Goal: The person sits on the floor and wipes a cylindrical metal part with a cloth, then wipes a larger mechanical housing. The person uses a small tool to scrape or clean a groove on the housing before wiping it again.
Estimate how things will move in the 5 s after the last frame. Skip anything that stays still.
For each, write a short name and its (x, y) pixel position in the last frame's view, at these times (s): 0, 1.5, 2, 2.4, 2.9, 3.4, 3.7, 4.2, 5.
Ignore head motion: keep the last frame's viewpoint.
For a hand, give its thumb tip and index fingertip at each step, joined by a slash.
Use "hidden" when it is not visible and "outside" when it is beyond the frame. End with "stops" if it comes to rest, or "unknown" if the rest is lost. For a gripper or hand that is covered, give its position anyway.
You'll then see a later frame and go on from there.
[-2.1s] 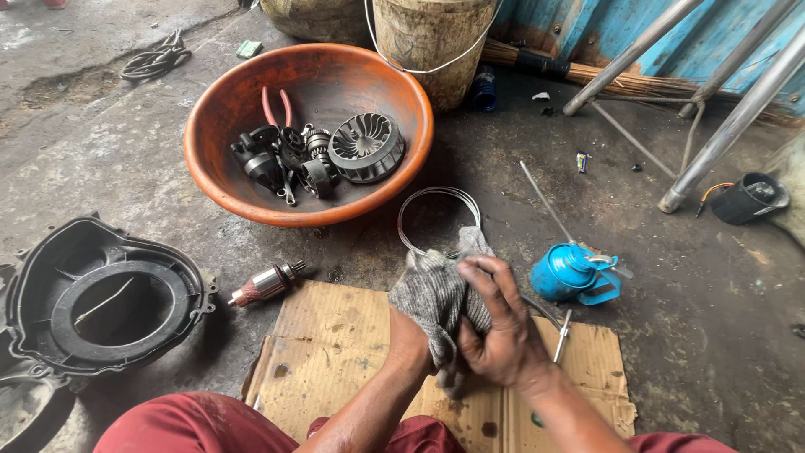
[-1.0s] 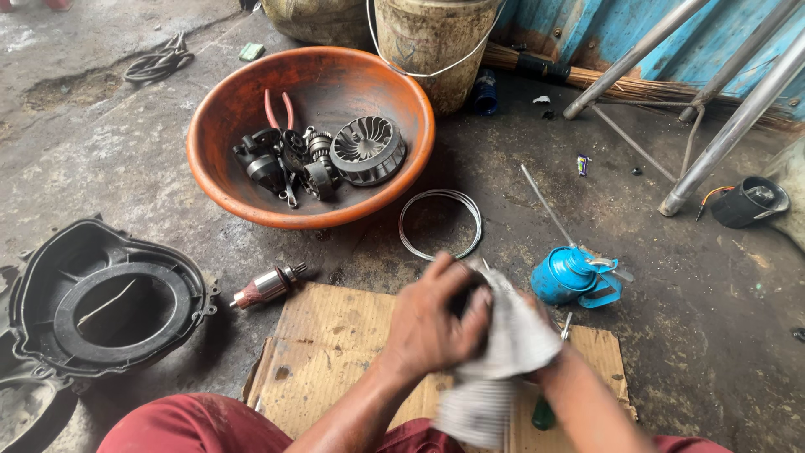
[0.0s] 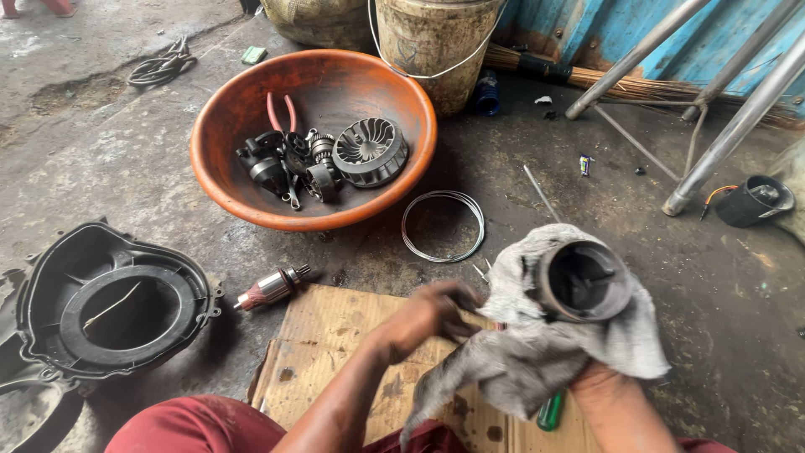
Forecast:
grey cloth rag: (541, 346) (489, 309) (497, 314) (473, 304) (495, 321) (476, 292) (516, 334) (467, 294) (509, 309)
dark cylindrical metal motor casing: (579, 282) hidden hidden hidden hidden hidden hidden (453, 291) (511, 304)
left hand: (450, 316)/(477, 304) (462, 286)/(483, 304) (485, 322)/(480, 270) (455, 264)/(470, 282) (499, 323)/(485, 263) (458, 269)/(469, 274) (502, 364)/(521, 295) (446, 257)/(481, 283) (490, 322)/(497, 297)
right hand: (592, 281)/(563, 251) (489, 325)/(497, 287) (510, 269)/(489, 270) (455, 355)/(465, 307) (511, 279)/(495, 270) (472, 360)/(500, 302) (524, 274)/(497, 276) (466, 358)/(503, 283) (560, 270)/(535, 255)

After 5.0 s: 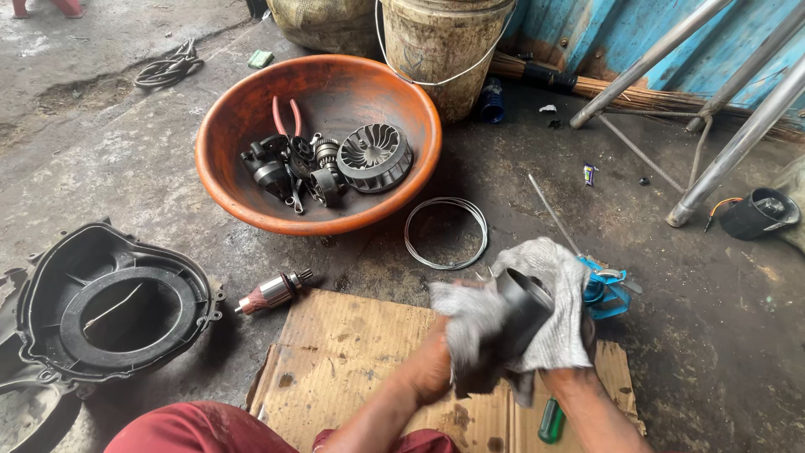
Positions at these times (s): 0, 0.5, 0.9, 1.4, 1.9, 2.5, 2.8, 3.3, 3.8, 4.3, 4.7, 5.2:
grey cloth rag: (516, 317) (447, 316) (503, 339) (501, 344) (440, 306) (445, 318) (460, 322) (475, 331) (450, 289) (481, 369) (465, 303) (464, 267)
dark cylindrical metal motor casing: (518, 312) (443, 262) (457, 300) (477, 354) (461, 331) (443, 305) (449, 305) (467, 321) (442, 279) (470, 347) (451, 320) (428, 286)
left hand: (497, 330)/(504, 305) (414, 279)/(435, 265) (467, 291)/(469, 297) (452, 295)/(497, 317) (419, 285)/(456, 284) (416, 291)/(446, 284) (456, 290)/(484, 289) (437, 277)/(464, 303) (418, 257)/(445, 264) (435, 293)/(488, 313) (433, 285)/(463, 300) (393, 272)/(429, 269)
right hand: (568, 279)/(543, 263) (439, 378)/(459, 326) (485, 315)/(485, 295) (545, 257)/(488, 266) (423, 362)/(459, 311) (402, 401)/(466, 317) (472, 299)/(496, 257) (513, 309)/(512, 273) (393, 377)/(446, 303) (513, 284)/(480, 284) (441, 339)/(488, 261) (431, 369)/(438, 310)

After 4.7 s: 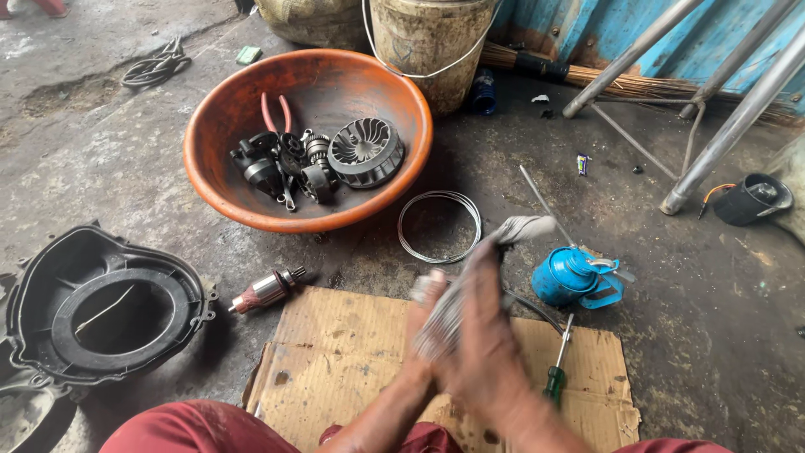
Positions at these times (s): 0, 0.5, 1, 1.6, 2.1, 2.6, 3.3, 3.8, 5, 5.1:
grey cloth rag: (459, 296) (458, 260) (432, 270) (504, 303) (459, 285) (492, 267) (488, 377) (465, 267) (495, 310) (486, 306)
dark cylindrical metal motor casing: (446, 313) (422, 280) (431, 285) (441, 292) (442, 293) (467, 321) (492, 339) hidden hidden hidden
left hand: (427, 279)/(458, 292) (387, 266)/(424, 262) (437, 274)/(467, 289) (390, 254)/(448, 267) (401, 258)/(442, 271) (440, 278)/(465, 297) (448, 286)/(482, 301) (418, 267)/(448, 268) (513, 325)/(483, 259) (506, 323)/(470, 276)
right hand: (435, 331)/(480, 253) (426, 362)/(431, 304) (448, 314)/(444, 258) (556, 252)/(532, 250) (466, 314)/(476, 280) (461, 320)/(482, 256) (527, 267)/(494, 255) (450, 339)/(440, 294) (544, 277)/(506, 273) (535, 273)/(491, 281)

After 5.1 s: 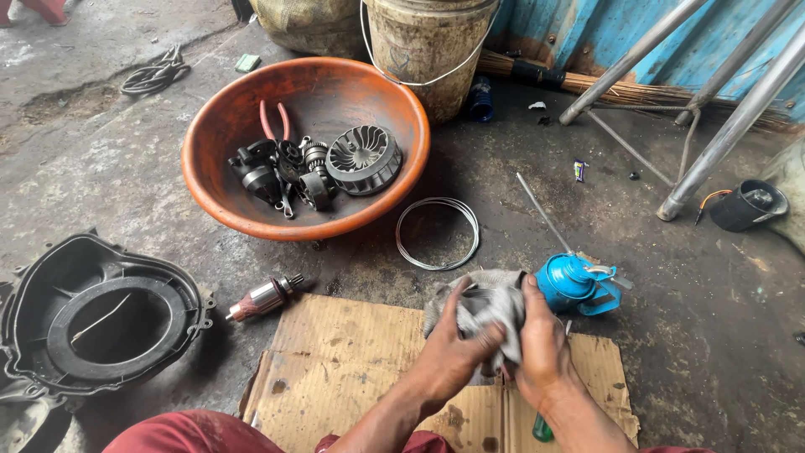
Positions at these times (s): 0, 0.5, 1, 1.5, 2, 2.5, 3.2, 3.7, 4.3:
grey cloth rag: (484, 312) (452, 285) (444, 293) (475, 331) (505, 306) (491, 332) (499, 327) (461, 327) (480, 321)
dark cylindrical metal motor casing: hidden hidden hidden (493, 330) (461, 301) hidden hidden hidden hidden
left hand: (504, 329)/(469, 281) (422, 266)/(431, 248) (401, 278)/(447, 292) (435, 290)/(475, 294) (411, 271)/(445, 273) (477, 308)/(481, 291) (508, 337)/(488, 270) (475, 310)/(479, 290) (445, 288)/(463, 271)
right hand: (533, 279)/(489, 286) (422, 349)/(447, 287) (472, 326)/(470, 273) (529, 280)/(489, 274) (576, 291)/(524, 300) (502, 277)/(491, 307) (536, 267)/(516, 268) (484, 303)/(486, 272) (548, 297)/(500, 277)

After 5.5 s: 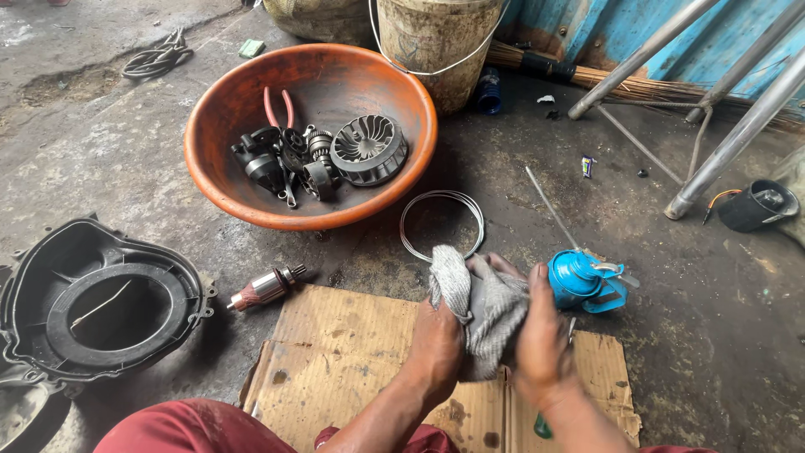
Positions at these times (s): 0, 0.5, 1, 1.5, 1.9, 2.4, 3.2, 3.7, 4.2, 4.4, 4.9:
grey cloth rag: (482, 308) (491, 313) (485, 313) (470, 286) (461, 299) (456, 290) (471, 293) (472, 318) (460, 314) (464, 327) (433, 317)
dark cylindrical metal motor casing: hidden hidden (514, 336) hidden hidden hidden hidden (479, 315) (454, 279) (443, 277) (494, 310)
left hand: (455, 274)/(484, 291) (501, 328)/(466, 266) (490, 316)/(499, 277) (475, 283)/(468, 259) (459, 288)/(440, 255) (446, 292)/(442, 262) (474, 294)/(466, 288) (450, 289)/(478, 289) (424, 277)/(424, 246) (408, 258)/(437, 254) (409, 251)/(421, 258)
right hand: (543, 269)/(486, 259) (537, 268)/(473, 277) (541, 256)/(479, 270) (494, 274)/(474, 290) (477, 322)/(477, 290) (459, 345)/(480, 279) (523, 273)/(485, 268) (532, 276)/(465, 278) (486, 303)/(484, 291) (502, 347)/(518, 279) (523, 273)/(478, 290)

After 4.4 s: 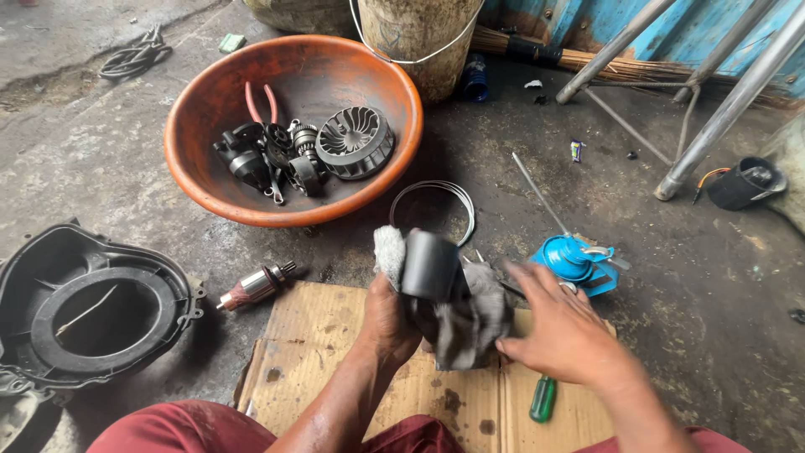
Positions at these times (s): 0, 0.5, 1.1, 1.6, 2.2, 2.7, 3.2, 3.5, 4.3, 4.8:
grey cloth rag: (455, 315) (424, 306) (460, 376) (397, 258) (213, 206) (462, 280) (460, 321) (532, 275) (539, 294) (461, 350)
dark cylindrical metal motor casing: (430, 266) (482, 295) (482, 303) (638, 309) (462, 313) (273, 317) stops
black metal starter housing: (244, 155) (244, 155) (244, 155) (244, 155) (244, 155) (244, 155) (244, 155) (244, 155) (350, 189) (449, 287)
left hand: (396, 248)/(426, 243) (398, 241)/(410, 248) (460, 333)/(483, 306) (333, 233)/(387, 214) (206, 240)/(226, 227) (476, 295)/(452, 239) (476, 322)/(464, 269) (270, 146)/(265, 129) (325, 195)/(322, 179) (462, 323)/(445, 256)
right hand: (494, 333)/(508, 264) (512, 258)/(468, 277) (501, 289)/(494, 260) (628, 278)/(661, 273) (262, 327)/(281, 279) (520, 272)/(490, 243) (461, 304)/(445, 288) (605, 231)/(586, 235) (580, 286)/(553, 254) (454, 320)/(472, 266)

